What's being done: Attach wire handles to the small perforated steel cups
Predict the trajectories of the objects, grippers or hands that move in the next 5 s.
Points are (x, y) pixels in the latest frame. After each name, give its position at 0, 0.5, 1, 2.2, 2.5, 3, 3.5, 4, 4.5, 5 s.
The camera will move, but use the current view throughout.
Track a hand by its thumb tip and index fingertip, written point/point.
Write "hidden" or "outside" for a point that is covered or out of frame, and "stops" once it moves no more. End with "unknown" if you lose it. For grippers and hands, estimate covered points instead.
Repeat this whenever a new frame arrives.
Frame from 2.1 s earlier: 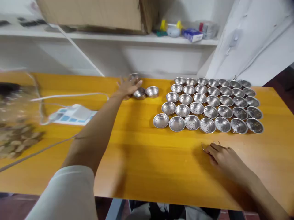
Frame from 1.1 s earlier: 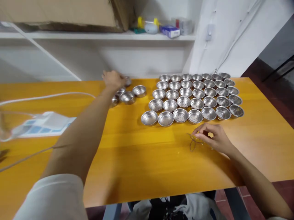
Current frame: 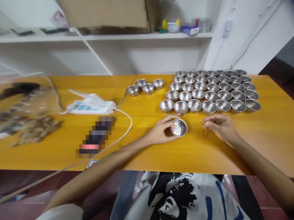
small perforated steel cup: (179, 128) (184, 134) (185, 139) (187, 142) (187, 143) (184, 142) (182, 142) (183, 141) (183, 141) (184, 137)
curved wire handle: (205, 130) (204, 132) (199, 139) (197, 137) (195, 139) (190, 140) (186, 138) (186, 138) (186, 137) (188, 134)
left hand: (179, 137)/(172, 132) (183, 143)/(184, 125) (182, 146)/(185, 126) (185, 150)/(189, 140) (185, 149)/(191, 139) (184, 145)/(188, 136) (184, 144)/(187, 137) (184, 146)/(187, 135) (184, 149)/(187, 135) (182, 147)/(186, 132)
right hand: (203, 123)/(203, 121) (199, 124)/(196, 126) (190, 133)/(192, 133) (186, 131)/(189, 130) (190, 128)/(189, 134) (189, 147)/(191, 142) (186, 141)/(192, 142) (185, 140)/(191, 142) (183, 141)/(190, 142) (189, 134)/(190, 134)

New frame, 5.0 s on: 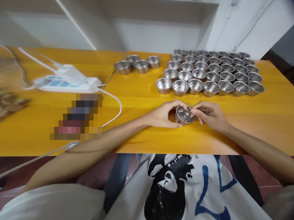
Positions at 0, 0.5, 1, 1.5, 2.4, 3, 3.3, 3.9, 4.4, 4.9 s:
small perforated steel cup: (185, 115) (187, 111) (183, 104) (190, 101) stops
small perforated steel cup: (142, 67) (142, 67) (142, 67) (142, 67) (141, 68) (137, 68) (140, 79) (143, 82) stops
curved wire handle: hidden hidden hidden hidden (208, 111) (210, 112) (211, 112) (214, 109) (214, 108) (228, 91)
left hand: (182, 128)/(187, 112) (185, 123)/(192, 104) (181, 112)/(184, 99) (176, 106)/(180, 98) (143, 81)/(146, 74) (142, 72)/(136, 72) (143, 81)/(137, 81) (125, 62)/(125, 70) (132, 70)/(125, 72) (139, 73)/(140, 72)
right hand: (191, 112)/(191, 114) (190, 109)/(194, 104) (197, 107)/(195, 104) (196, 107)/(191, 108) (210, 113)/(207, 105) (219, 111)/(213, 109) (219, 110)/(214, 112) (221, 112)/(222, 116) (217, 109)/(214, 108) (228, 89)/(225, 88)

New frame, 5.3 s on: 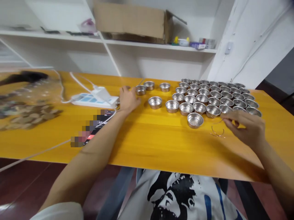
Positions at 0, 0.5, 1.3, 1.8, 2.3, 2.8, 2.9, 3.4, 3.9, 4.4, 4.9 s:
small perforated steel cup: (155, 103) (155, 103) (171, 106) (191, 126) (193, 131) (192, 131) (192, 131) (189, 131) stops
small perforated steel cup: (140, 90) (144, 95) stops
curved wire handle: (221, 121) (218, 121) (213, 120) (206, 136) (206, 136) (205, 135) (202, 134) (195, 131) stops
left hand: (140, 96)/(138, 90) (143, 98)/(139, 95) (176, 114)/(172, 96) (195, 139)/(196, 113) (196, 148)/(200, 118) (195, 146)/(201, 119) (195, 145)/(201, 119) (195, 146)/(200, 121) (194, 141)/(196, 124) (193, 140)/(195, 128) (193, 137)/(194, 130)
right hand: (226, 120)/(222, 122) (179, 205)/outside (212, 115)/(208, 116) (202, 123)/(203, 133) (200, 124)/(202, 134) (199, 123)/(200, 132) (199, 125)/(198, 130) (198, 137)/(196, 129) (199, 133)/(198, 129) (194, 133)/(197, 131) (193, 132)/(198, 132)

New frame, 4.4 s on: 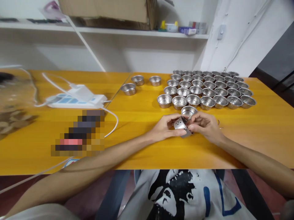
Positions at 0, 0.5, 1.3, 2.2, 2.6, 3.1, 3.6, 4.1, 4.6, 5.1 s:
small perforated steel cup: (182, 127) (182, 126) (184, 128) (171, 118) (171, 114) stops
small perforated steel cup: (129, 89) (129, 89) (129, 89) (129, 89) (129, 89) (129, 89) (133, 89) (143, 84) (178, 117) (181, 119)
curved wire handle: hidden hidden hidden hidden hidden hidden (211, 123) (208, 125) (205, 122) (212, 121)
left hand: (187, 134)/(189, 121) (187, 131)/(187, 124) (187, 134)/(188, 121) (173, 127)/(166, 116) (174, 123)/(170, 111) (165, 105)/(165, 95) (141, 95)/(136, 85) (154, 90)/(140, 76) (181, 128)/(177, 108) (182, 132)/(177, 106)
right hand: (187, 127)/(191, 125) (186, 126)/(192, 125) (189, 120)/(188, 124) (197, 118)/(191, 119) (193, 126)/(185, 127) (193, 126)/(187, 127) (214, 113)/(209, 115) (218, 128)/(216, 128) (213, 121)/(211, 123) (210, 113)/(210, 115)

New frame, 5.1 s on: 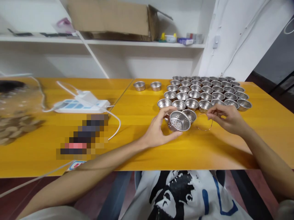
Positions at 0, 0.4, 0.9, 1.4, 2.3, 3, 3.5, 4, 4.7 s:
small perforated steel cup: (179, 122) (183, 130) (184, 131) (183, 131) (183, 137) (182, 135) (182, 136) (183, 135) (182, 127)
curved wire handle: (209, 123) (199, 122) (196, 122) (196, 122) (191, 125) (189, 134) (188, 134) (187, 133) hidden
left hand: (181, 134)/(176, 109) (186, 144)/(186, 118) (187, 145)/(190, 121) (187, 145)/(190, 121) (186, 147)/(188, 134) (186, 144)/(188, 131) (190, 148)/(188, 132) (190, 147)/(189, 128) (187, 140)/(186, 121)
right hand: (207, 116)/(207, 117) (194, 123)/(193, 125) (194, 123)/(193, 125) (194, 121)/(192, 124) (191, 125)/(188, 124) (189, 141)/(192, 140) (186, 139)/(193, 142) (185, 141)/(192, 143) (191, 135)/(182, 130)

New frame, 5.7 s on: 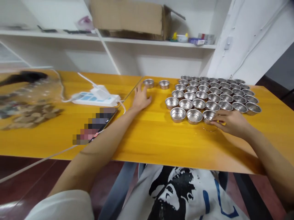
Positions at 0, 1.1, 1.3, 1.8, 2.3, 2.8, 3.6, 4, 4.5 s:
small perforated steel cup: (148, 83) (181, 102) (190, 122) (189, 122) (192, 133) (195, 136) (193, 134) (191, 130) (190, 130)
curved wire handle: (209, 129) (206, 135) (209, 131) (213, 127) (210, 132) (208, 133) (202, 132) (198, 131) (195, 133)
left hand: (151, 97)/(148, 85) (182, 114)/(175, 100) (192, 136)/(190, 109) (189, 137)/(192, 110) (187, 140)/(201, 126) (192, 146)/(203, 133) (193, 145)/(198, 131) (190, 134)/(195, 125) (191, 134)/(194, 125)
right hand: (210, 121)/(210, 123) (211, 137)/(209, 139) (208, 130)/(205, 132) (209, 123)/(204, 120) (202, 127)/(201, 130) (199, 129)/(197, 130) (205, 128)/(200, 134) (202, 136)/(201, 139) (197, 134)/(198, 140)

